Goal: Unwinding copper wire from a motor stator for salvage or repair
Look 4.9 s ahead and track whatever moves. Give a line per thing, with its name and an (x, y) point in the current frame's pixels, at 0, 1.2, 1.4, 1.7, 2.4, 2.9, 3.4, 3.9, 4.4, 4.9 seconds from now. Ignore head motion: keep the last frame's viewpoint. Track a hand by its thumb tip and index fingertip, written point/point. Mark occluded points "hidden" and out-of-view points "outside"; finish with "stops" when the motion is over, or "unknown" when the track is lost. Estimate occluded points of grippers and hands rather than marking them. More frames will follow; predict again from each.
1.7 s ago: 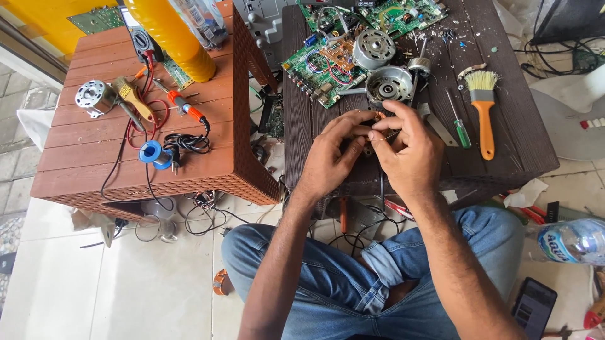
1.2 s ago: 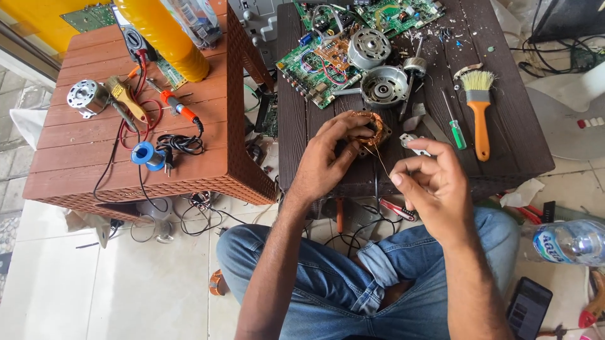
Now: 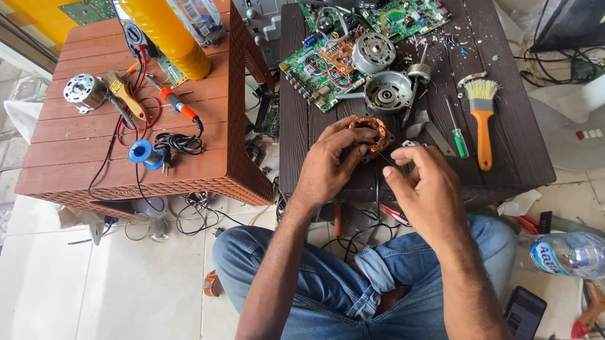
motor stator with copper windings: (368, 137) (370, 136) (373, 138) (379, 138) (382, 138) stops
thin copper wire strand: (387, 160) (394, 143) (389, 161) (382, 164) (394, 177) (406, 171) (386, 182) (377, 176) (376, 176) (381, 170)
left hand: (365, 148)/(371, 141) (358, 161)/(365, 137) (366, 155)/(368, 139) (361, 153)/(366, 139) (369, 152)/(379, 140) (379, 154)/(382, 145) (377, 156)/(382, 148) (375, 156)/(379, 147) (378, 156)/(382, 147) (380, 157)/(387, 127)
right hand: (389, 173)/(397, 158) (403, 153)/(404, 149) (404, 170)/(398, 171) (388, 180)/(386, 177) (410, 205)/(410, 202) (429, 191)/(430, 185) (413, 181)/(414, 176) (400, 162)/(399, 156) (392, 159)/(395, 151) (393, 153)/(398, 147)

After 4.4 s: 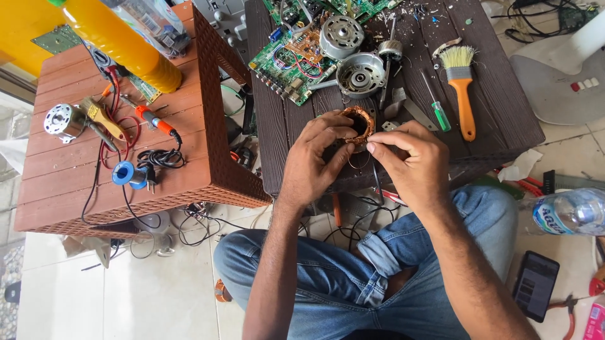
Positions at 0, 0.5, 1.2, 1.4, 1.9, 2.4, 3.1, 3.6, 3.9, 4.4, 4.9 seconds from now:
thin copper wire strand: (358, 165) (362, 158) (367, 140) (367, 139) (368, 136) (368, 133) (377, 130) (384, 127) (384, 121) (385, 147) (381, 142)
left hand: (355, 145)/(357, 135) (358, 146)/(360, 114) (357, 124)/(359, 122) (360, 124)/(361, 122) (362, 114)/(360, 117) (362, 128)/(363, 128) (364, 134)/(370, 131) (358, 139)/(354, 128) (359, 146)/(354, 132) (357, 145)/(358, 131) (356, 144)/(353, 134)
right hand: (372, 146)/(373, 137) (372, 140)/(375, 133) (380, 134)/(376, 128) (378, 138)/(377, 131) (381, 134)/(381, 131) (378, 128)/(380, 128) (373, 138)/(373, 135) (406, 126)/(407, 124) (401, 106)/(400, 105) (403, 143)/(403, 140) (394, 147)/(397, 146)

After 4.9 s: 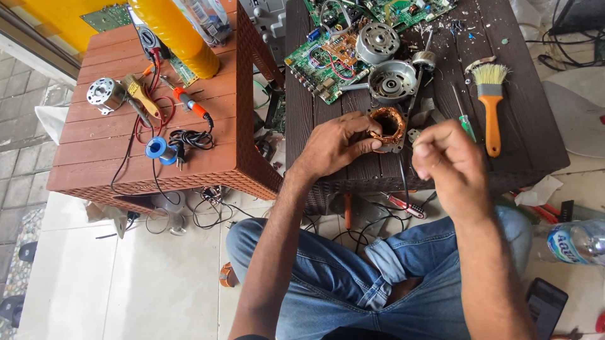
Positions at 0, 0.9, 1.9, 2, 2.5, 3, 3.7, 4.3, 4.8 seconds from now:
thin copper wire strand: (406, 144) (424, 138) (403, 149) (393, 154) (388, 155) (389, 153) stops
left hand: (380, 144)/(377, 134) (408, 146)/(388, 131) (384, 154)/(382, 144) stops
right hand: (419, 150)/(421, 150) (444, 140)/(442, 137) (415, 145)/(415, 140) (410, 151)/(411, 140) (404, 164)/(399, 154) (400, 159)/(401, 158) (394, 158)/(398, 162) (385, 158)/(388, 162) (389, 158)/(389, 159)

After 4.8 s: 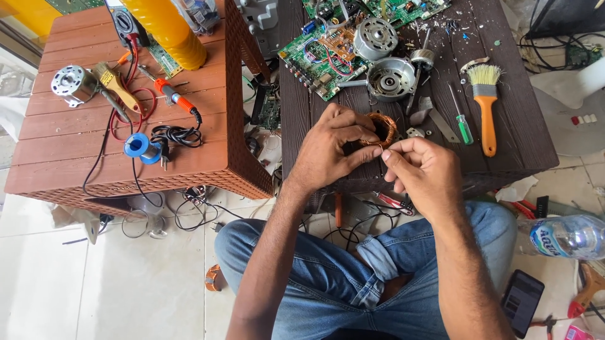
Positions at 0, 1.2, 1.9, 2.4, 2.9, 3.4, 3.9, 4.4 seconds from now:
thin copper wire strand: (383, 149) (385, 155) (382, 149) (379, 144) (383, 142) (384, 141) (391, 138) (382, 133)
left hand: (381, 153)/(376, 140) (380, 146)/(376, 139) (378, 145)/(375, 140) (377, 130)/(369, 148) (380, 133)/(375, 145) (385, 135)/(379, 141) (381, 138)/(384, 138) (378, 139)/(384, 136)
right hand: (388, 155)/(387, 156) (399, 162)/(399, 168) (393, 154)/(389, 159) (390, 151)/(389, 154) (394, 149)/(390, 151) (394, 147)/(393, 149) (412, 139)/(410, 133) (388, 136)/(394, 119)

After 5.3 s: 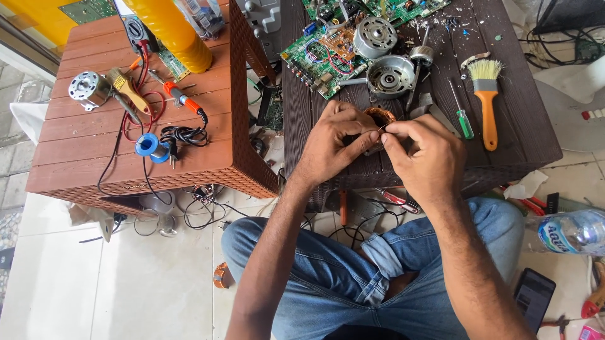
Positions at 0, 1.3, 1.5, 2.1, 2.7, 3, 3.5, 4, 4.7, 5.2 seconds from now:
thin copper wire strand: (383, 127) (390, 125) (383, 120) (384, 127) (401, 131) (399, 136) (401, 137) (399, 131) (395, 131) (388, 139)
left hand: (379, 135)/(369, 143) (374, 135)/(370, 137) (373, 135)/(368, 139) (373, 141)/(372, 139) (369, 138)/(376, 127) (377, 143)/(377, 133) (377, 146)/(382, 135) (375, 147)/(380, 134) stops
right hand: (389, 135)/(390, 127) (405, 115)/(404, 117) (393, 101)/(395, 103) (393, 130)/(382, 110) (417, 132)/(418, 135) (414, 141)/(414, 145) (418, 142)/(419, 133) (419, 130)/(417, 126) (406, 135)/(406, 124) (402, 145)/(398, 139)

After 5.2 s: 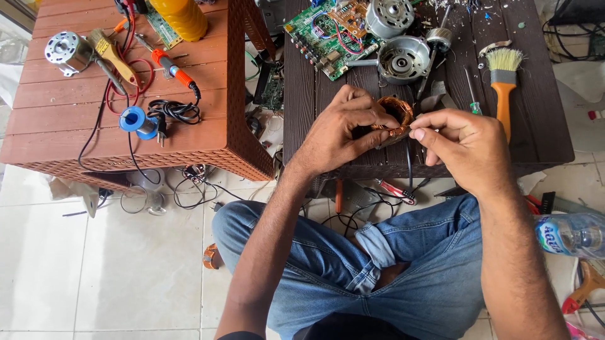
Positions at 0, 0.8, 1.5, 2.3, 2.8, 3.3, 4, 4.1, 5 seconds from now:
thin copper wire strand: (405, 130) (403, 128) (402, 130) (405, 130) (403, 132) (402, 137) (403, 144) (407, 144) (432, 127)
right hand: (419, 138)/(416, 130) (411, 134)/(413, 126) (410, 135)/(410, 126) (416, 137)/(416, 128) (411, 136)/(410, 130) (412, 145)/(415, 139) (408, 156)/(408, 157) (415, 155)/(416, 158) (453, 130)/(460, 124)

